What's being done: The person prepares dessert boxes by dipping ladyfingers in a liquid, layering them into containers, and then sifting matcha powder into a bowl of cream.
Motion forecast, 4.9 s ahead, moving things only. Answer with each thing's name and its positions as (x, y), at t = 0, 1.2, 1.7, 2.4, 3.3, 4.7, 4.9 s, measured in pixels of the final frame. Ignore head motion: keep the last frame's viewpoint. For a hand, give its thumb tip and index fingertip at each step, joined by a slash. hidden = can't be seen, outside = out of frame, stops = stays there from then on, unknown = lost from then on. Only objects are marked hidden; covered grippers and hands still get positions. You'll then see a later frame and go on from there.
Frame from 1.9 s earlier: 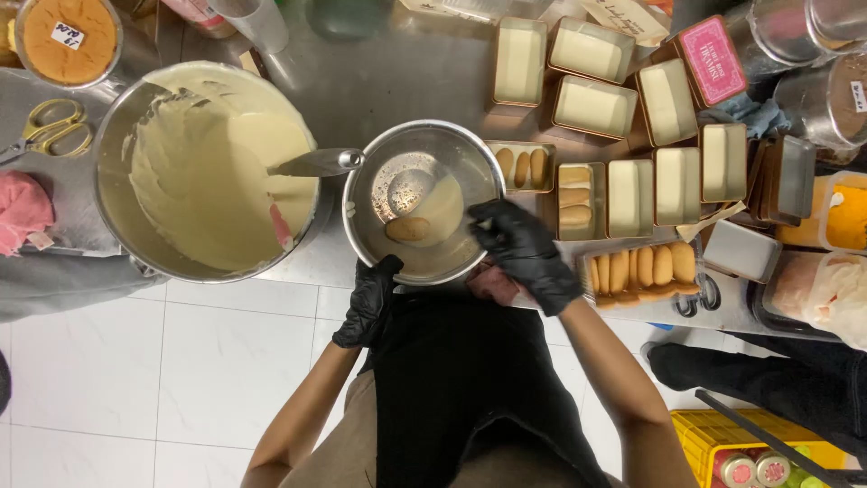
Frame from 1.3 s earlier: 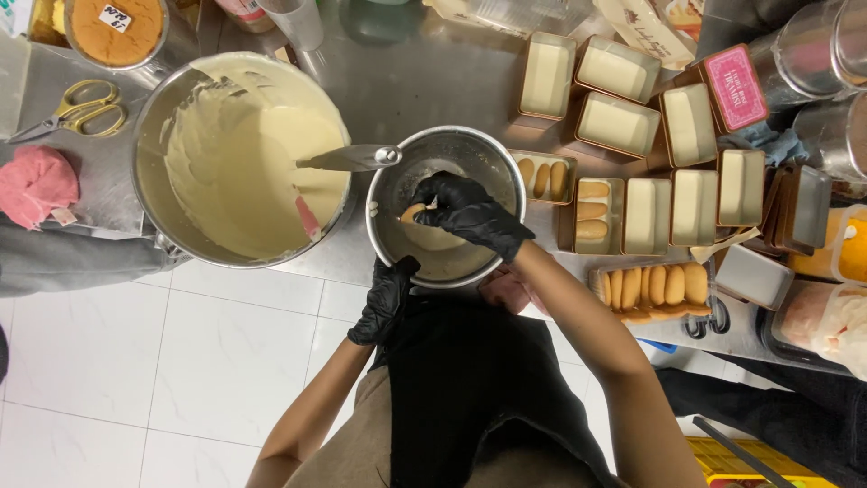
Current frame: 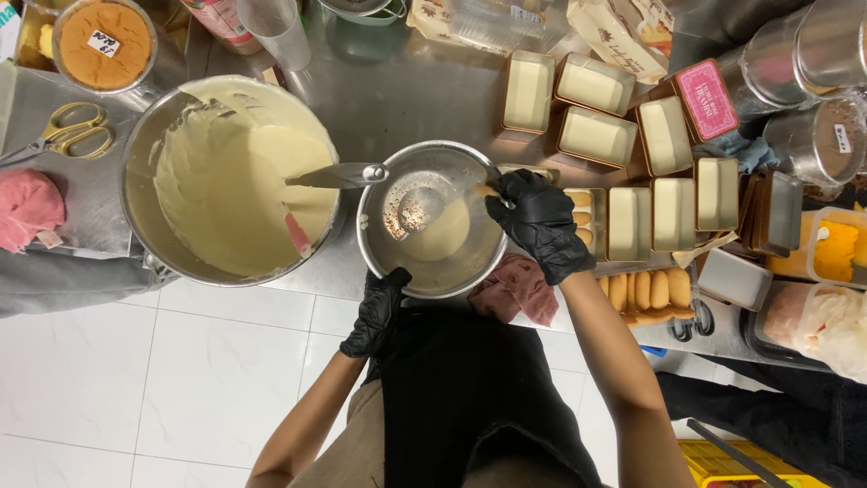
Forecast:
ladyfinger biscuit: (488, 191) (479, 209) (568, 216) (574, 247) (581, 240) (572, 247) (576, 246)
right hand: (484, 202)/(499, 194) (485, 212)/(501, 204) (597, 227)/(595, 204) (590, 244)/(595, 237) (592, 238)/(597, 224) (580, 239)/(581, 230) (614, 248)/(623, 237)

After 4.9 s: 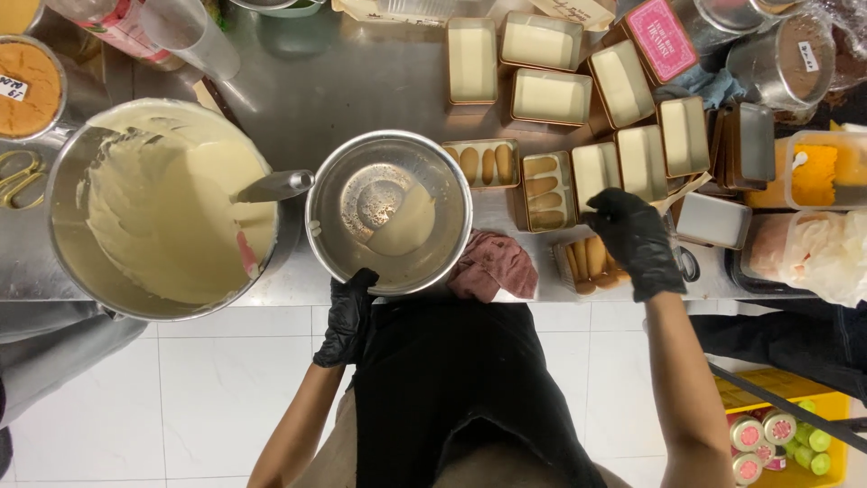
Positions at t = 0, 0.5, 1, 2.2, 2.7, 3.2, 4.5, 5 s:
small steel bowl: (389, 213) (390, 208) (397, 208) (411, 205) (410, 207) (416, 210) (411, 206) (409, 207)
ladyfinger biscuit: hidden hidden hidden hidden hidden (534, 231) hidden (428, 198)
ladyfinger biscuit: hidden hidden hidden hidden hidden (519, 236) (403, 220) (394, 221)
ladyfinger biscuit: hidden hidden hidden hidden hidden (494, 243) (384, 246) (384, 246)
left hand: (365, 277)/(361, 267) (365, 272)/(363, 262) (371, 271)/(365, 260) (379, 266)/(376, 257) stops
right hand: (581, 216)/(589, 202) (576, 263)/(598, 227) (571, 265)/(586, 235) (572, 261)/(581, 230) (625, 239)/(646, 229) (503, 246)/(509, 217) (425, 215)/(422, 206) (411, 237)/(400, 229)

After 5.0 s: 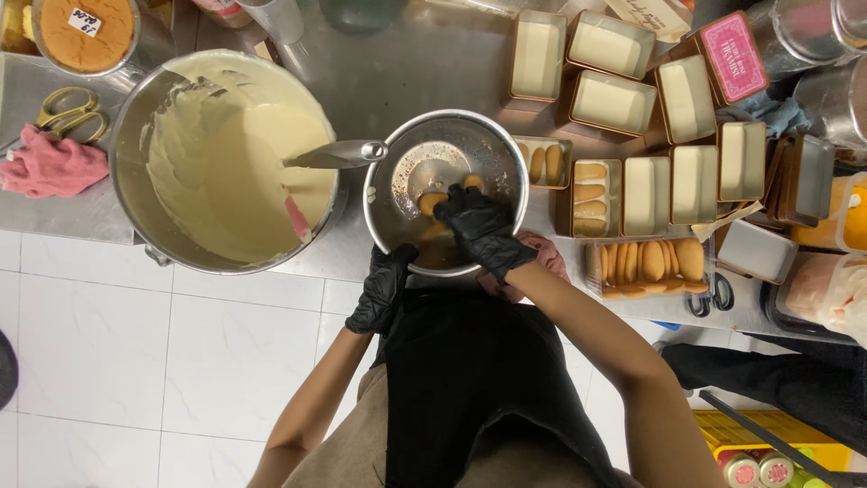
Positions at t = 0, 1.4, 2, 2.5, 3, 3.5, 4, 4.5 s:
ladyfinger biscuit: (471, 184) (440, 165) (440, 165) (440, 165) (440, 165) (435, 164) (421, 201) (435, 169)
ladyfinger biscuit: (432, 232) (422, 221) (417, 222) (414, 218) (409, 213) stops
right hand: (446, 222)/(437, 212) (436, 219)/(431, 203) (433, 222)/(414, 211) (453, 195)/(452, 186) (460, 194)/(450, 181) (452, 184)/(440, 169) (431, 211)/(415, 182) (457, 182)/(436, 160)

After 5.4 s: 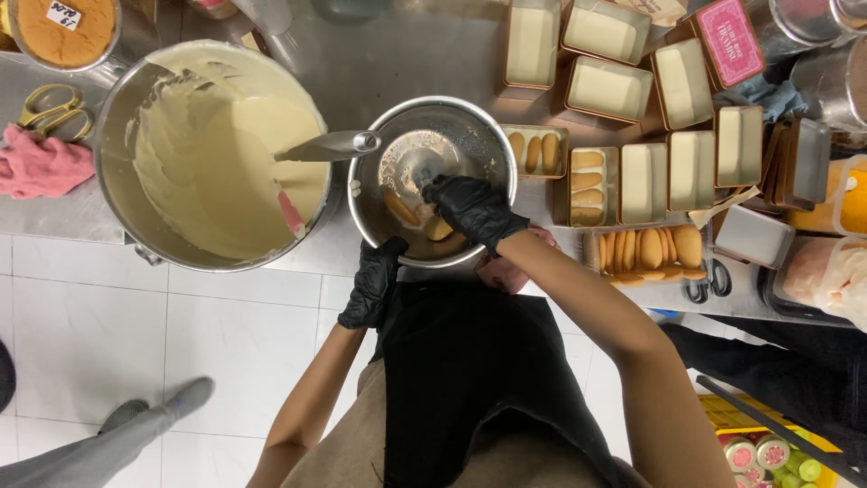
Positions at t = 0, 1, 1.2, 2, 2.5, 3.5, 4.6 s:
ladyfinger biscuit: hidden (423, 244) (429, 243) (442, 214) (452, 191) (463, 189) hidden
right hand: (434, 204)/(426, 202) (424, 254)/(417, 228) (433, 243)/(434, 234) (480, 180)/(468, 158) (470, 189)/(470, 160) (475, 196)/(478, 168) (635, 167)/(647, 166)

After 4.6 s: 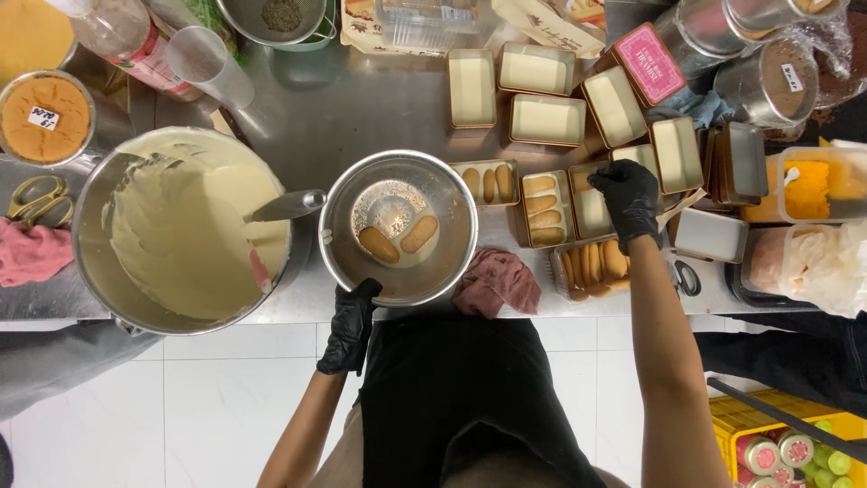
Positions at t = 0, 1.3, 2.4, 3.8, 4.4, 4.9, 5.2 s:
ladyfinger biscuit: (419, 233) hidden (428, 206) (414, 229) (412, 228) (453, 216) (608, 172)
right hand: (589, 179)/(601, 176) (404, 229)/(401, 219) (437, 209)/(439, 191) (427, 227)/(429, 205) (437, 238)/(428, 223) (475, 223)/(474, 194) (622, 177)/(633, 160)

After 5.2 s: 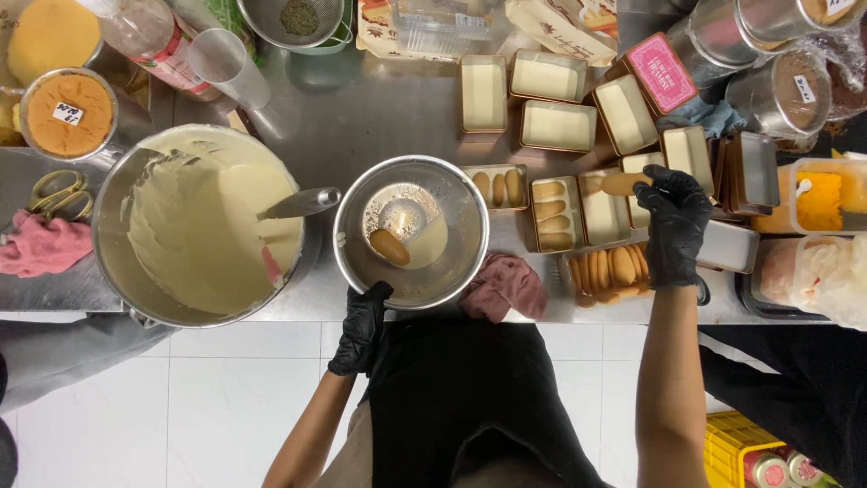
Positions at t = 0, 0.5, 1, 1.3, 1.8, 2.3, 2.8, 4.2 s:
ladyfinger biscuit: (626, 183) (603, 206) (599, 207) stops
ladyfinger biscuit: (389, 247) (389, 247) (389, 247) (389, 247) (376, 239) (407, 229) (443, 204) (463, 203)
right hand: (639, 188)/(651, 172) (609, 207)/(614, 195) (599, 201)/(598, 196) (603, 195)/(602, 188) (379, 254)/(369, 219) (414, 228)/(402, 199) (444, 213)/(431, 196) (454, 217)/(456, 190)

